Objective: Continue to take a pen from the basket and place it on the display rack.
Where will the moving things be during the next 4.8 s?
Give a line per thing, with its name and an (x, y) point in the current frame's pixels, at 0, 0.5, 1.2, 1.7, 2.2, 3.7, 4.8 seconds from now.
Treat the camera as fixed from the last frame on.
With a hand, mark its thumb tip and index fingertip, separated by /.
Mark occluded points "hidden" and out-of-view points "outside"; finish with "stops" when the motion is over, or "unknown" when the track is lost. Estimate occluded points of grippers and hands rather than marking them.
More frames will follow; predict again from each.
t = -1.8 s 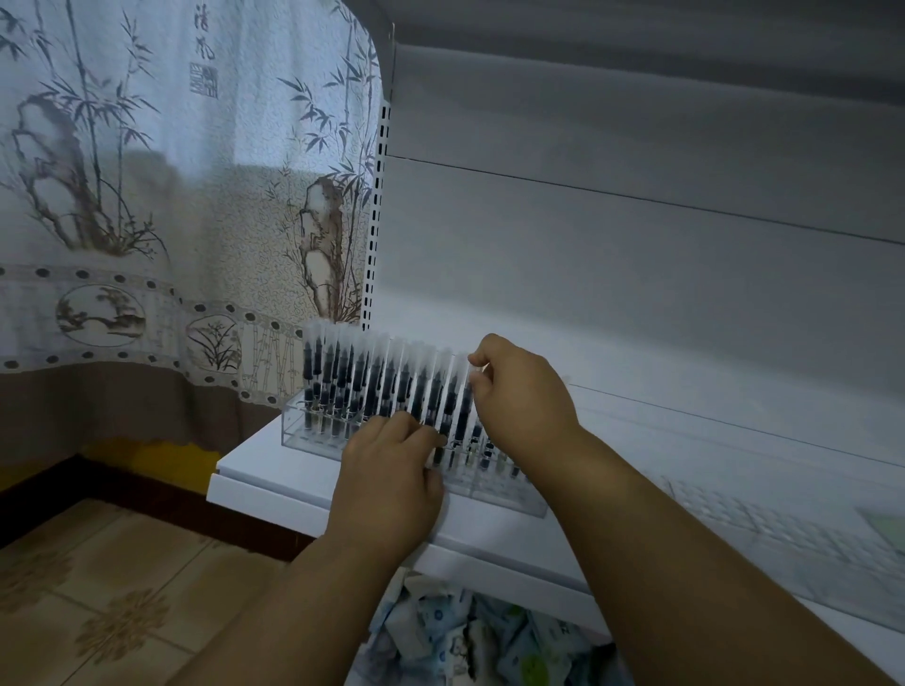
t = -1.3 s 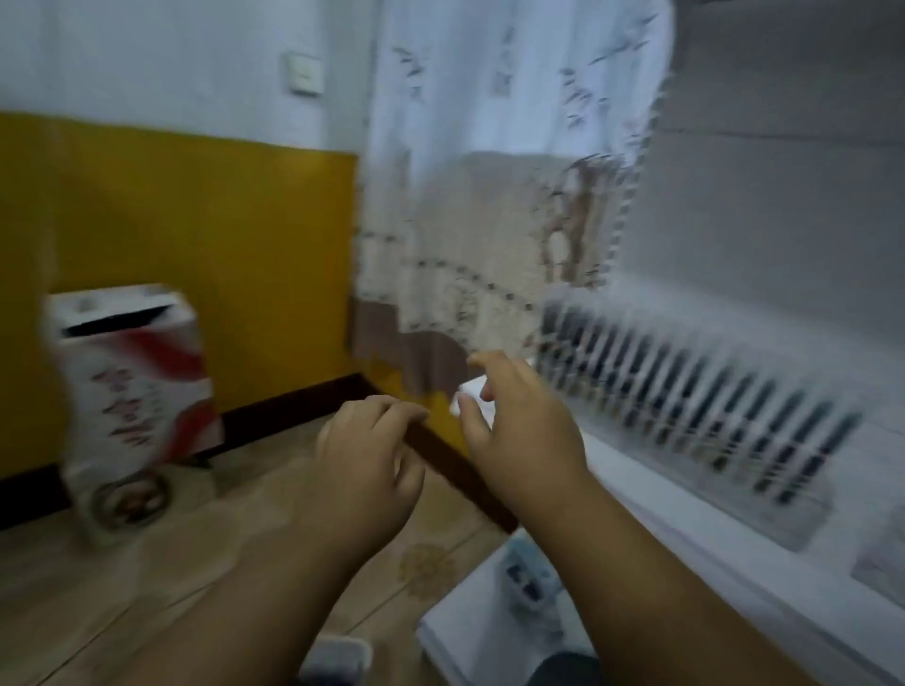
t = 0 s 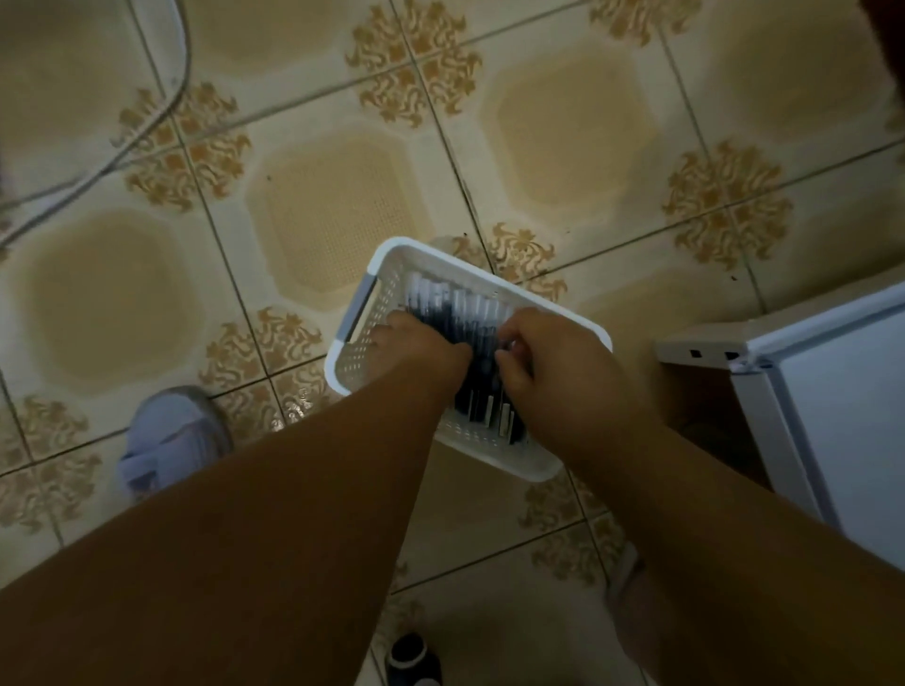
bunch of black pens with clear caps: (436, 314) (389, 315) (327, 346) hidden hidden hidden hidden
left hand: (469, 351)/(399, 331) (417, 340)/(399, 322) (363, 361)/(344, 334) unknown
right hand: (503, 343)/(502, 346) (482, 341)/(480, 347) (407, 335)/(416, 346) unknown

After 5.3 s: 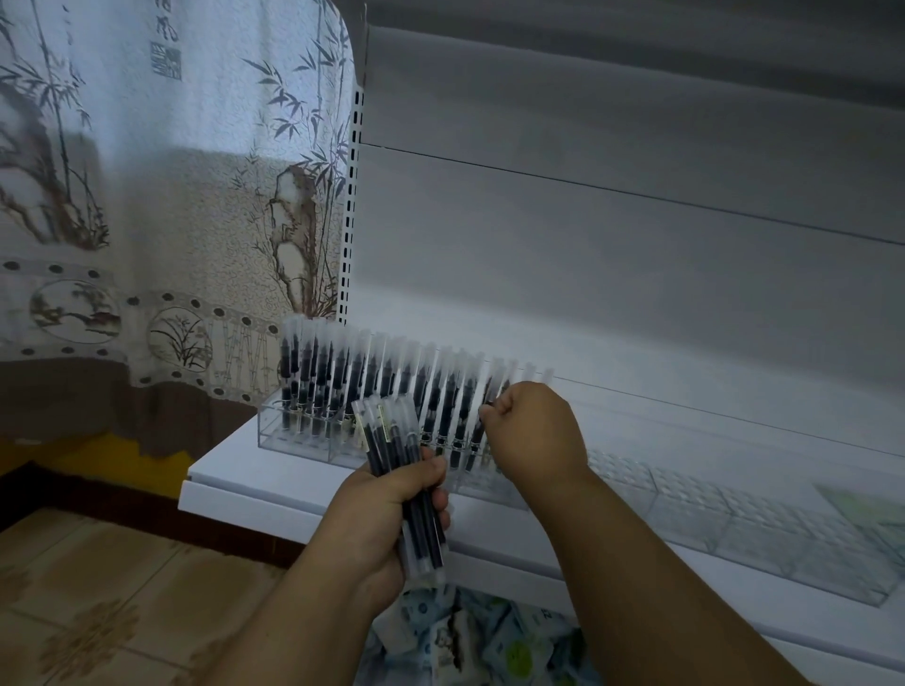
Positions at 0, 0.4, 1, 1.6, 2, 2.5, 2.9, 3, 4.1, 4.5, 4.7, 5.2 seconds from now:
bunch of black pens with clear caps: (403, 484) (420, 485) (415, 484) (431, 490) (433, 488) (440, 490) (445, 489) (449, 489) (458, 493) (454, 494) (437, 498) (302, 490)
black pen with clear cap: hidden (441, 481) (518, 393) hidden hidden hidden hidden hidden hidden hidden hidden hidden
black pen with clear cap: hidden hidden hidden (452, 482) (540, 394) (528, 396) (521, 430) hidden hidden hidden hidden hidden
black pen with clear cap: hidden hidden hidden hidden hidden hidden hidden hidden (546, 404) (530, 436) hidden hidden
black pen with clear cap: hidden hidden hidden hidden hidden hidden hidden hidden hidden hidden (458, 502) (358, 430)
left hand: (447, 467)/(443, 459) (468, 465)/(458, 458) (452, 466)/(452, 467) (468, 467)/(471, 463) (472, 473)/(473, 463) (478, 482)/(478, 468) (479, 482)/(484, 468) (483, 482)/(489, 469) (496, 472)/(498, 479) (494, 475)/(497, 474) (478, 481)/(482, 474) (340, 457)/(359, 469)
right hand: (484, 402)/(500, 428) (437, 417)/(452, 442) (545, 342)/(543, 348) (453, 410)/(468, 448) (569, 352)/(563, 360) (546, 363)/(544, 375) (524, 399)/(534, 421) (515, 396)/(532, 424) (567, 356)/(560, 367) (523, 390)/(563, 436) (442, 418)/(455, 451) (372, 359)/(376, 360)

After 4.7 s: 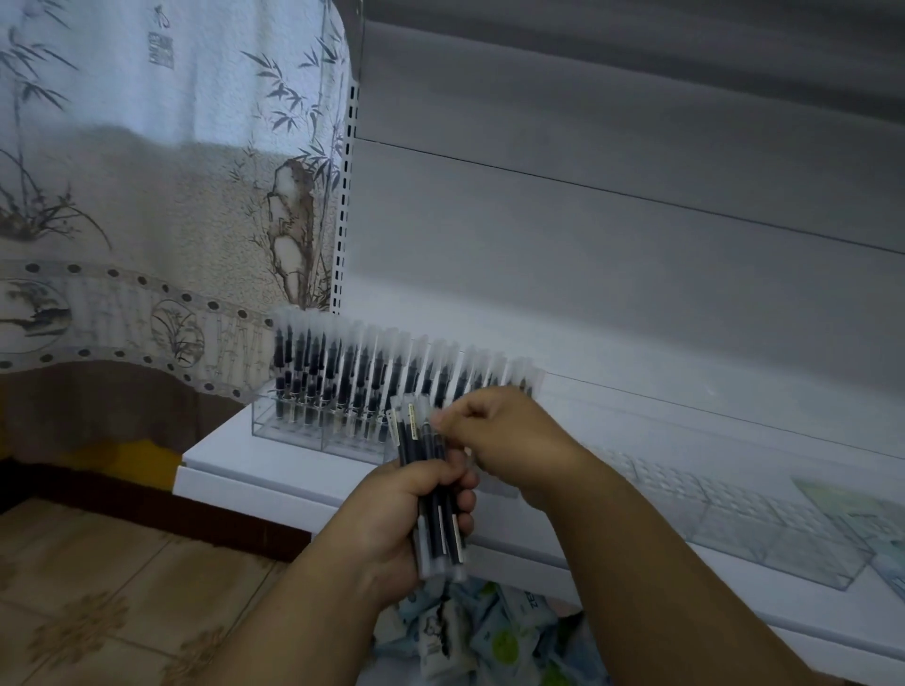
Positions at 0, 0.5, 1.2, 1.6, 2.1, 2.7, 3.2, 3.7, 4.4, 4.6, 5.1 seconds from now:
bunch of black pens with clear caps: (427, 484) (296, 474) (217, 465) (223, 462) (232, 463) (210, 465) (214, 472) (244, 469) (243, 472) (247, 469) (256, 463)
black pen with clear cap: (447, 488) (352, 418) (273, 339) (267, 368) hidden hidden hidden hidden hidden hidden hidden
black pen with clear cap: hidden hidden hidden hidden (265, 441) (286, 342) (278, 369) hidden hidden hidden hidden
black pen with clear cap: hidden hidden hidden hidden hidden hidden hidden (278, 403) (317, 376) (314, 380) hidden
left hand: (467, 468)/(471, 462) (333, 444)/(352, 455) (253, 434)/(262, 433) (256, 443)/(267, 423) (270, 438)/(288, 425) (254, 425)/(249, 441) (258, 429)/(253, 443) (276, 414)/(287, 436) (274, 429)/(284, 435) (275, 430)/(293, 431) (285, 420)/(313, 425)
right hand: (433, 407)/(445, 439) (366, 350)/(370, 350) (291, 286)/(292, 287) (262, 315)/(268, 316) (238, 366)/(241, 363) (291, 275)/(300, 282) (269, 296)/(273, 306) (284, 332)/(285, 320) (312, 311)/(312, 314) (309, 327)/(298, 315) (274, 376)/(269, 363)

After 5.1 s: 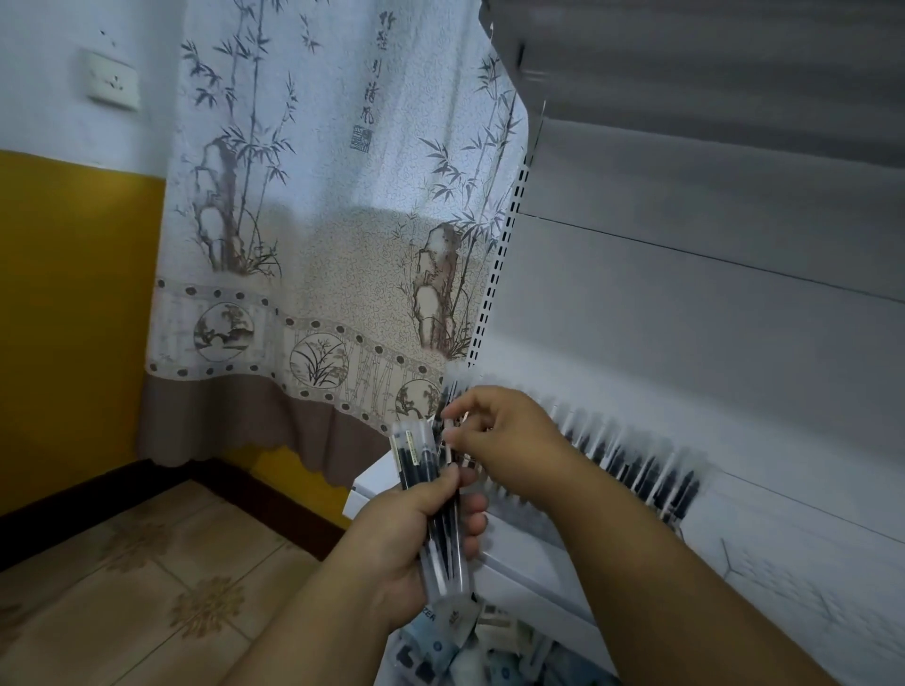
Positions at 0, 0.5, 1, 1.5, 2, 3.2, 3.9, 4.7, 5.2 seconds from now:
bunch of black pens with clear caps: (430, 506) (401, 498) (381, 476) (386, 494) (413, 505) (420, 513) (434, 508) (442, 508) (445, 510)
black pen with clear cap: (452, 495) (477, 422) (469, 398) (483, 402) (480, 430) hidden hidden hidden hidden
black pen with clear cap: hidden hidden hidden hidden hidden (484, 417) (498, 433) hidden hidden
left hand: (458, 470)/(480, 480) (437, 458)/(442, 478) (407, 427)/(429, 439) (414, 442)/(427, 459) (433, 460)/(451, 474) (446, 468)/(468, 473) (461, 467)/(472, 476) (472, 472)/(490, 480) (462, 446)/(477, 477)
right hand: (451, 427)/(447, 415) (504, 383)/(501, 366) (470, 393)/(472, 385) (489, 378)/(500, 336) (490, 381)/(485, 369) (519, 365)/(522, 349) (515, 390)/(510, 391) (543, 382)/(552, 361) (522, 395)/(525, 371)

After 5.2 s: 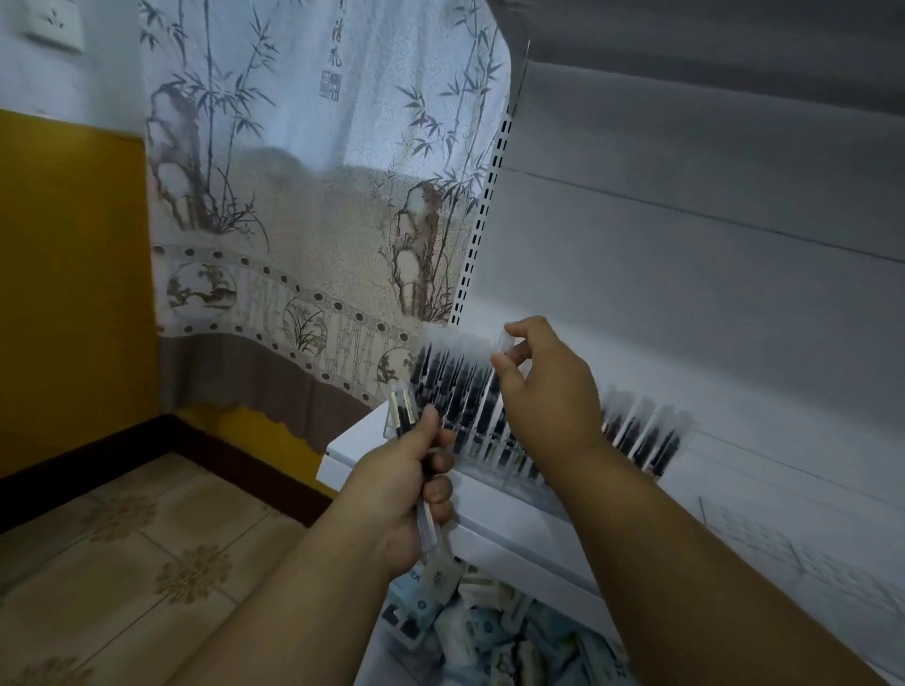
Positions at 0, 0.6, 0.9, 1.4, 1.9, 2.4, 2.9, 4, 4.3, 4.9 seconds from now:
bunch of black pens with clear caps: (419, 472) (430, 469) (429, 430) (441, 445) (456, 435) (433, 457) (450, 466) (444, 468) (418, 443) (436, 451)
black pen with clear cap: hidden hidden (445, 448) (482, 426) (486, 445) (543, 373) (523, 394) hidden hidden hidden
black pen with clear cap: hidden hidden hidden hidden hidden hidden hidden (503, 430) (500, 389) (545, 390)
left hand: (437, 407)/(452, 439) (437, 404)/(450, 434) (432, 374)/(459, 393) (450, 381)/(486, 387) (487, 383)/(511, 415) (455, 409)/(481, 429) (466, 407)/(491, 436) (476, 428)/(500, 440) (442, 391)/(460, 395) (443, 381)/(473, 403)
right hand: (500, 354)/(503, 330) (484, 393)/(483, 406) (466, 463)/(481, 464) (521, 444)/(516, 469) (521, 365)/(504, 376) (573, 325)/(585, 303) (523, 349)/(524, 334) (539, 363)/(549, 349) (532, 377)/(530, 365) (537, 380)/(547, 410)

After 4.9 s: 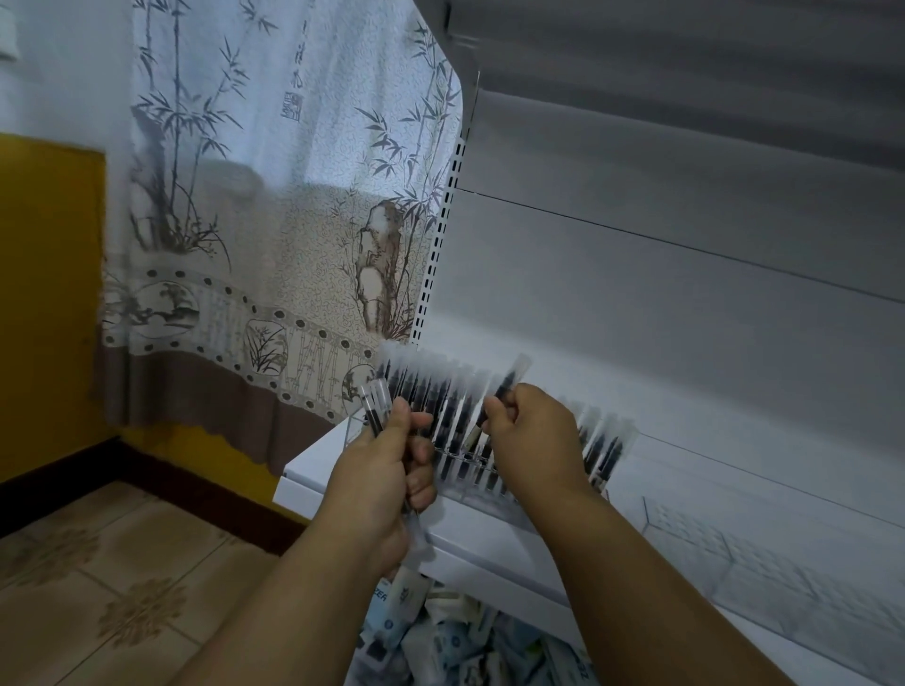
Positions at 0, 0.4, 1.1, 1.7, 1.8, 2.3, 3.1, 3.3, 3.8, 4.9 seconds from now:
bunch of black pens with clear caps: (393, 467) (394, 470) (441, 489) hidden hidden hidden hidden hidden hidden hidden
black pen with clear cap: (498, 403) (477, 435) hidden hidden hidden hidden hidden hidden hidden hidden
black pen with clear cap: hidden hidden (455, 468) (509, 408) (502, 434) hidden hidden hidden hidden hidden
black pen with clear cap: hidden hidden hidden (425, 495) (427, 497) (419, 464) (538, 418) (528, 422) hidden hidden
left hand: (400, 397)/(429, 417) (397, 403)/(430, 428) (480, 451)/(491, 468) (449, 457)/(471, 466) (452, 455)/(475, 466) (429, 419)/(436, 415) (473, 479)/(477, 463) (461, 502)/(471, 474) (459, 507)/(473, 473) outside
right hand: (490, 393)/(500, 422) (474, 429)/(491, 455) (462, 414)/(457, 395) (521, 364)/(527, 361) (506, 384)/(512, 385) (492, 434)/(484, 431) (561, 365)/(578, 355) (528, 375)/(544, 375) (517, 409)/(524, 378) outside

